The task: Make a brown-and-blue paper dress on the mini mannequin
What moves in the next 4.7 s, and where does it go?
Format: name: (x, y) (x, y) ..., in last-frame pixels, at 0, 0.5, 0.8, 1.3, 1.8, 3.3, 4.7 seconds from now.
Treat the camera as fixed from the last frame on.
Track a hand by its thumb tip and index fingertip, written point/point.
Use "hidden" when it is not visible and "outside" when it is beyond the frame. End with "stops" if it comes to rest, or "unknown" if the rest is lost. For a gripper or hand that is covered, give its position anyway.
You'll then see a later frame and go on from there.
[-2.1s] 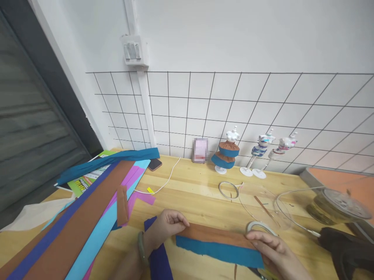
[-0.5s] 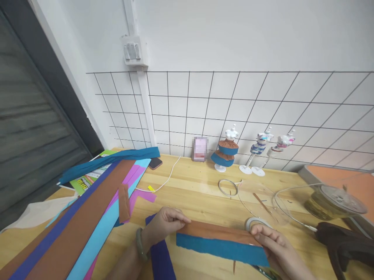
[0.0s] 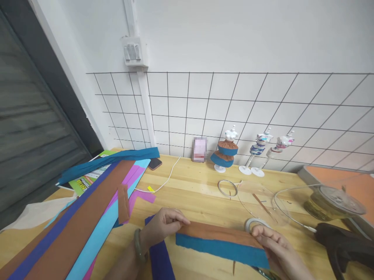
brown-and-blue paper strip: (220, 242) (216, 241) (213, 238) (210, 241) outside (206, 268) (207, 264)
left hand: (184, 224)/(190, 225) (188, 225)/(186, 225) (186, 223)/(187, 218) (195, 234)/(191, 233) (189, 256)/(186, 251) (187, 228)/(185, 227) (187, 222)/(189, 229)
right hand: (256, 233)/(254, 237) (245, 236)/(253, 245) (242, 237)/(241, 233) (235, 242)/(231, 224) (205, 257)/outside outside (192, 232)/(201, 248)

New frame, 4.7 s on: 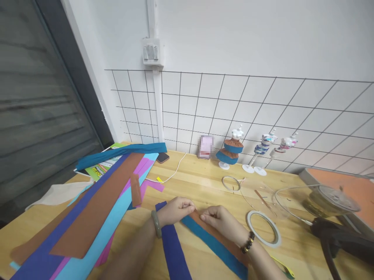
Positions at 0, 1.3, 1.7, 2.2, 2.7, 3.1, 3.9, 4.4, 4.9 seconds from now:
brown-and-blue paper strip: (213, 240) (204, 211) (206, 212) (202, 211) stops
mini mannequin with brown-and-blue skirt: (231, 149) (231, 149) (231, 149) (231, 149) (231, 149) (231, 149) (230, 147) (226, 170) (204, 173)
left hand: (195, 208)/(195, 215) (184, 197)/(188, 193) (205, 231)/(201, 205) (203, 228)/(198, 201) (199, 223)/(193, 199) (198, 218)/(192, 198) (188, 196)/(187, 189) (169, 178)/(174, 176) (161, 192)/(165, 188)
right hand: (199, 216)/(207, 230) (223, 212)/(227, 218) (226, 210)/(223, 212) (204, 230)/(205, 212) (240, 183)/(236, 180) (241, 158)/(241, 156) (238, 125)/(239, 124) (236, 138)/(231, 140) (212, 146)/(212, 144)

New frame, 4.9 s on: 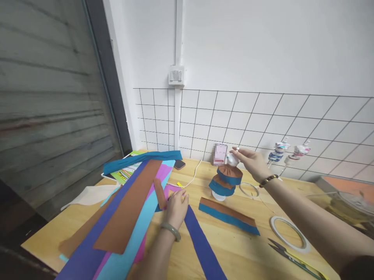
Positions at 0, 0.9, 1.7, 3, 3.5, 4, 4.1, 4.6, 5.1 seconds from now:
thin roll of white tape: (249, 190) (249, 190) (248, 188) (258, 195) (239, 193) (287, 202) (299, 204) (293, 206) (287, 209)
left hand: (187, 194)/(189, 191) (192, 198)/(195, 196) (210, 206)/(211, 215) (270, 226)/(273, 217) unknown
right hand: (234, 151)/(232, 149) (268, 194)/(264, 192) (243, 190)/(241, 186) (259, 193)/(262, 201) (240, 194)/(243, 201) (308, 201)/(302, 211) (322, 204)/(315, 213) (321, 208)/(317, 217) (313, 210)/(310, 214)

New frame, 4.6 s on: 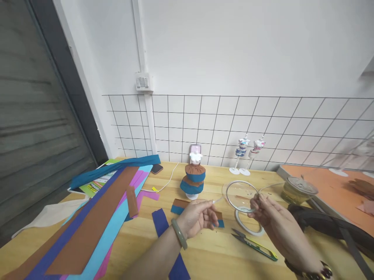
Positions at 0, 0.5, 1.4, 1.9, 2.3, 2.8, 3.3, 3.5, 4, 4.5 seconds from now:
mini mannequin with brown-and-blue skirt: (194, 176) (194, 176) (194, 176) (194, 176) (195, 176) (195, 179) (203, 191) (202, 191) (203, 192) (205, 193)
thin roll of white tape: (242, 196) (235, 201) (228, 231) (224, 249) (229, 225) (233, 203) (228, 203) (223, 200) (225, 201) (227, 202)
left hand: (211, 200)/(215, 210) (211, 222)/(214, 233) (207, 220)/(196, 231) (209, 218)/(196, 222) (198, 164)/(186, 150) (202, 166)/(188, 149) (210, 181)/(205, 166) (209, 180)/(206, 167) (210, 180)/(207, 168) (213, 180)/(209, 169)
right hand: (257, 195)/(256, 203) (248, 198)/(250, 202) unknown

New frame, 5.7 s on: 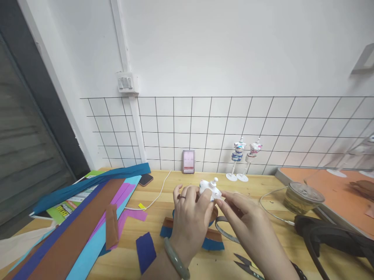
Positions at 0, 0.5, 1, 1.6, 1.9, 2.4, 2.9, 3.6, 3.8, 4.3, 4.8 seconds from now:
mini mannequin with brown-and-blue skirt: (202, 210) (203, 210) (204, 216) (199, 221) (195, 226) (192, 236) (191, 239) (195, 244) (195, 243) (196, 242) (198, 243)
thin roll of white tape: (228, 229) (230, 226) (235, 226) (227, 229) (230, 229) (234, 230) (249, 256) (243, 242) (243, 239) (239, 235) (240, 236)
left hand: (208, 200)/(210, 195) (210, 200)/(211, 194) (212, 202)/(212, 196) (209, 209)/(209, 196) (207, 210)/(207, 198) (206, 216)/(206, 202) (206, 217)/(205, 204) (208, 223)/(206, 209) stops
right hand: (219, 200)/(213, 200) (221, 201)/(215, 196) (223, 202)/(217, 197) (222, 206)/(215, 198) (219, 209)/(214, 211) (215, 211)/(212, 221) (216, 215)/(216, 207) (220, 215)/(220, 217) (221, 215)/(227, 227) (216, 212)/(234, 226) (218, 212)/(228, 219)

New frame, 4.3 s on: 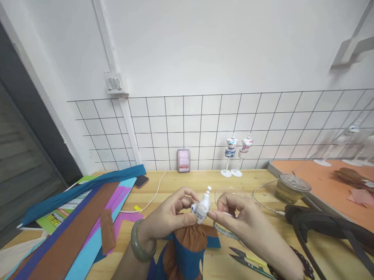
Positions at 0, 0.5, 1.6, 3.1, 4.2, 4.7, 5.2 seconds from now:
mini mannequin with brown-and-blue skirt: (189, 240) (192, 240) (200, 232) (196, 241) (210, 234) (208, 239) (204, 237)
thin roll of white tape: (230, 229) (231, 230) (234, 229) (239, 237) (232, 237) (231, 243) hidden
left hand: (199, 217)/(198, 204) (200, 219)/(198, 205) (208, 216)/(206, 200) (198, 203)/(198, 194) (208, 204)/(201, 191) (217, 223)/(212, 194) (215, 221)/(212, 195)
right hand: (208, 209)/(226, 221) (210, 208)/(220, 214) (216, 207)/(216, 211) (219, 207)/(216, 217) (223, 218)/(219, 217) (225, 226)/(214, 217) (233, 226)/(225, 228)

